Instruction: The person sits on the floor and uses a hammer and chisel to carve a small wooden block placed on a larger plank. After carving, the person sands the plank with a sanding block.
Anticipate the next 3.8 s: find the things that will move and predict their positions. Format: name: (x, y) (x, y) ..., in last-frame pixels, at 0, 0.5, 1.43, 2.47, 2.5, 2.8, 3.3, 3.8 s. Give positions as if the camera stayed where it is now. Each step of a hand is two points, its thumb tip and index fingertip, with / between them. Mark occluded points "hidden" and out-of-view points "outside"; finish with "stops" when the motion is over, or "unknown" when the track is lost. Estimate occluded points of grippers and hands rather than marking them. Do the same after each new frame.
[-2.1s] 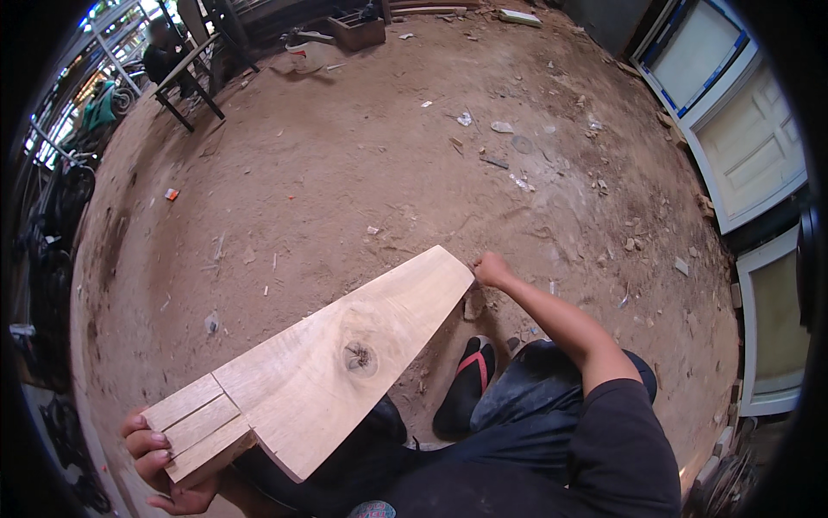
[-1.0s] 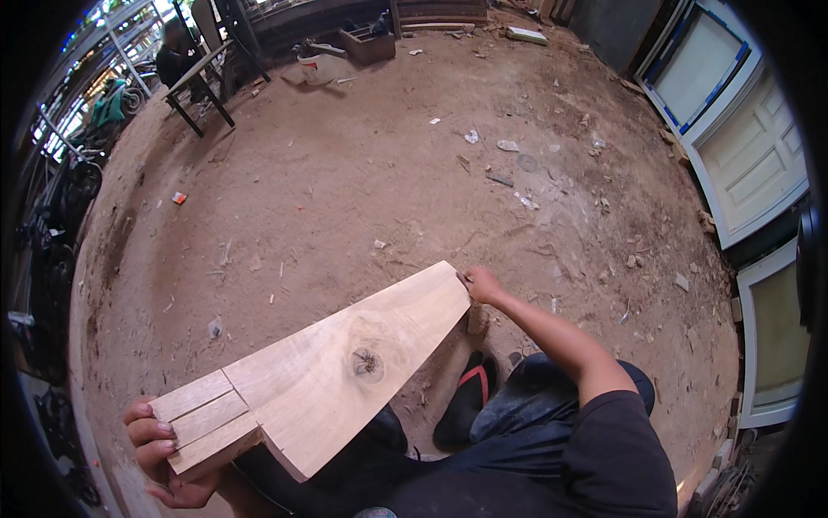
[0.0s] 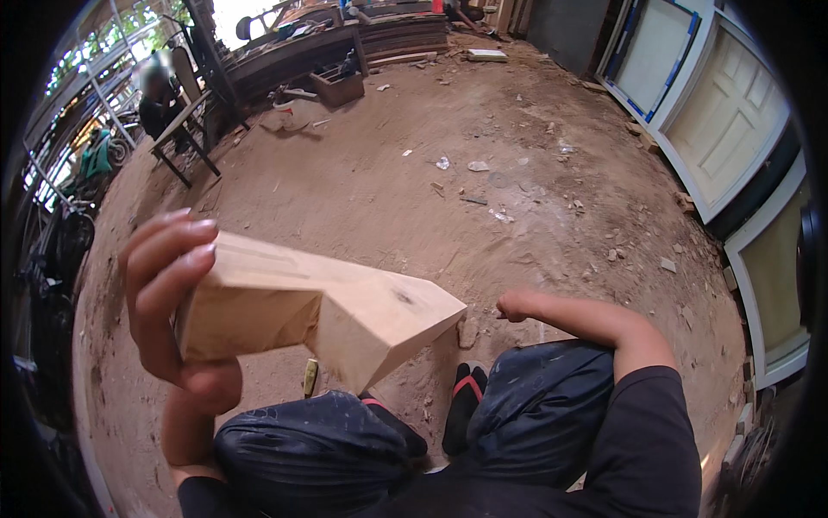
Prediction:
tapered wooden plank with notched end: (344, 308) (345, 336) (315, 296) (312, 296) (314, 299) (301, 356) (320, 341) (329, 353)
folded reddish-brown sandpaper: (502, 315) (513, 324) (500, 331) (480, 313) (481, 311) (467, 277) (474, 272) (508, 260)
left hand: (204, 375)/(202, 250) (202, 420)/(187, 339) (107, 313)/(132, 236) (132, 292)/(148, 257) (135, 298)/(151, 260) (210, 390)/(202, 316) (189, 294)/(195, 244) (198, 279)/(203, 240)
right hand: (499, 320)/(507, 314) (512, 332)/(518, 326) (494, 334)/(501, 330) (472, 316)/(482, 309) (474, 314)/(484, 306) (474, 279)/(481, 277) (487, 278)/(484, 270) (521, 285)/(505, 247)

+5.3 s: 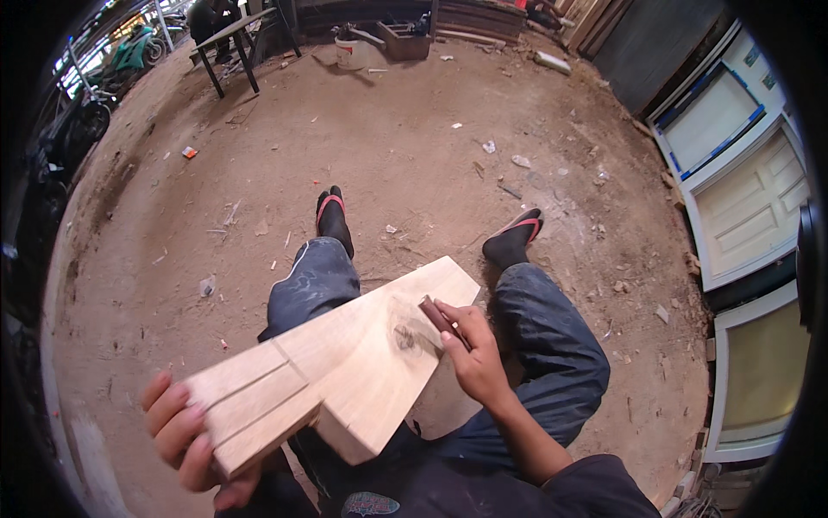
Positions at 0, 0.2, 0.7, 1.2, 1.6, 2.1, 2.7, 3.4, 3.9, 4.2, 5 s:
tapered wooden plank with notched end: (356, 363) (353, 360) (354, 358) (357, 361) (361, 363) (379, 356) (369, 359) (343, 378) (342, 379) (335, 376) (335, 379)
folded reddish-brown sandpaper: (440, 320) (422, 325) (429, 311) (418, 318) (411, 316) (420, 311) (418, 319) (411, 319) (391, 325) (341, 385) (296, 378)
left hand: (233, 506)/(201, 440) (205, 516)/(150, 446) (151, 422)/(188, 389) (125, 434)/(153, 405) (288, 382)/(253, 355) (334, 399)/(322, 358) (331, 389)/(320, 358) (230, 385)/(220, 395) (222, 374)/(217, 401) (227, 365)/(219, 396) (230, 367)/(224, 390)
right hand: (445, 336)/(440, 306) (430, 340)/(424, 313) (434, 326)/(433, 306) (422, 334)/(422, 312) (419, 333)/(417, 313) (425, 328)/(425, 308) (423, 332)/(423, 312) (414, 335)/(414, 313) (395, 345)/(392, 318) (361, 402)/(344, 380) (328, 396)/(304, 376)

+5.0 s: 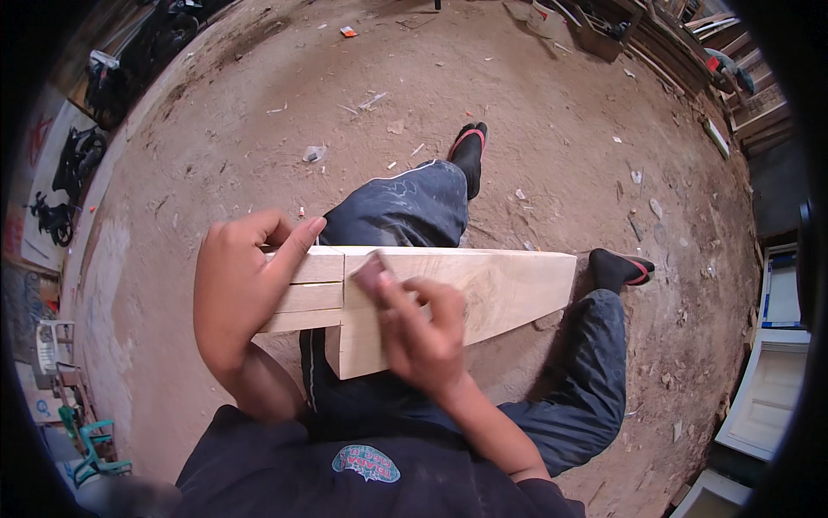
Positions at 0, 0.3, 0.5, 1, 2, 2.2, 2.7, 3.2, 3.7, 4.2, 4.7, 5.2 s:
tapered wooden plank with notched end: (420, 298) (415, 296) (423, 295) (419, 294) (417, 296) (412, 297) (424, 296) (436, 298) (449, 299) (480, 283) (579, 246) (638, 258)
folded reddish-brown sandpaper: (374, 276) (415, 305) (387, 269) (384, 266) (384, 303) (382, 360) (380, 368) (388, 363) (386, 369) (486, 326) (513, 303) (517, 285)
left hand: (316, 226)/(290, 247) (316, 230)/(290, 253) (318, 223)/(292, 247) (314, 223)/(290, 243) (306, 223)/(283, 240) (304, 228)/(282, 244) (303, 227)/(283, 242) (301, 224)/(282, 243) (223, 220)/(247, 244) (241, 96)/(259, 154) outside/(490, 9) (653, 25)/(574, 78)
right hand: (393, 311)/(386, 278) (424, 331)/(420, 306) (401, 304)/(398, 268) (399, 302)/(395, 269) (406, 332)/(396, 299) (409, 373)/(389, 351) (407, 375)/(388, 362) (414, 375)/(397, 361) (413, 384)/(399, 370) (494, 353)/(499, 329) (519, 331)/(531, 304) (526, 313)/(538, 287)

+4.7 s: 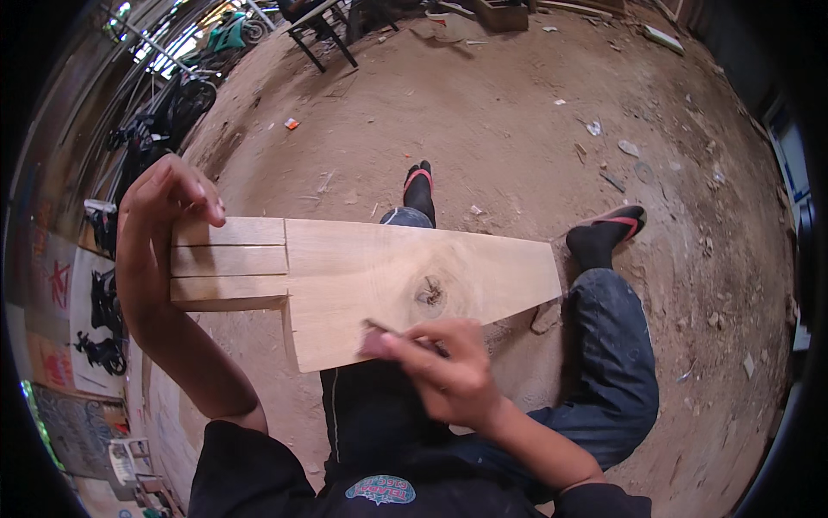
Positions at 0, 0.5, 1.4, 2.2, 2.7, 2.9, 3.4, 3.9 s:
tapered wooden plank with notched end: (375, 282) (335, 294) (276, 273) (283, 281) (270, 278) (268, 271) (270, 282) (283, 285)
folded reddish-brown sandpaper: (382, 342) (375, 326) (351, 299) (339, 350) (355, 314) (312, 317) (311, 349) (319, 372)
left hand: (159, 164)/(189, 199) (169, 188)/(211, 220) (212, 282)/(220, 251) (238, 284)/(234, 270) stops
right hand: (412, 362)/(390, 340) (406, 345)/(384, 325) (370, 318)/(359, 290) (361, 354)/(337, 344) (376, 326)/(351, 302) (336, 325)/(314, 307) (342, 359)/(309, 338) (345, 378)/(316, 363)

